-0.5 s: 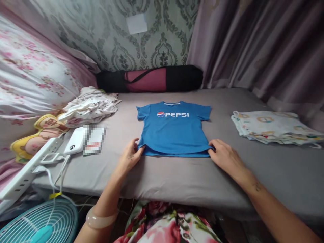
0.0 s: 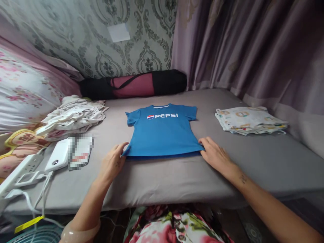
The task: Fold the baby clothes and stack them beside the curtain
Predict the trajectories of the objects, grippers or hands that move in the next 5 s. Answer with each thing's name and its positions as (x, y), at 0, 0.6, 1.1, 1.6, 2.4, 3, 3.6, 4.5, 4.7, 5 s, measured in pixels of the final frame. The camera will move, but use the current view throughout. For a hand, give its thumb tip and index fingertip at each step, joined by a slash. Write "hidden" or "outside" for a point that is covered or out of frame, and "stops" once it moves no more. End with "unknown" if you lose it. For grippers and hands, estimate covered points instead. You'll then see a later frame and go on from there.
left hand: (122, 155)/(127, 144) (125, 161)/(130, 158) (148, 127)/(149, 122) (148, 134)/(147, 126) (131, 155)/(133, 151) (160, 124)/(156, 120) (154, 112)/(150, 108) (157, 112)/(153, 109) (154, 112)/(150, 109) (152, 112)/(149, 111)
right hand: (206, 148)/(200, 144) (205, 155)/(200, 158) (174, 123)/(174, 118) (176, 133)/(175, 124) (199, 165)/(190, 155) (166, 126)/(169, 119) (167, 109)/(169, 105) (163, 113)/(166, 108) (163, 112)/(166, 107) (165, 114)/(168, 110)

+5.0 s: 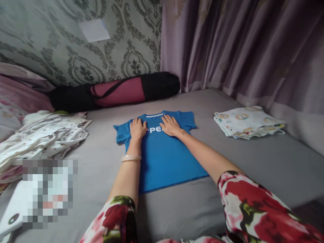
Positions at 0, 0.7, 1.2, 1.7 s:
left hand: (145, 122)/(142, 120) (145, 123)/(143, 122) (145, 123)/(143, 123) (189, 120)/(186, 119)
right hand: (161, 124)/(162, 117) (194, 168)/(185, 155) (216, 177)/(205, 173) (206, 167)/(207, 168)

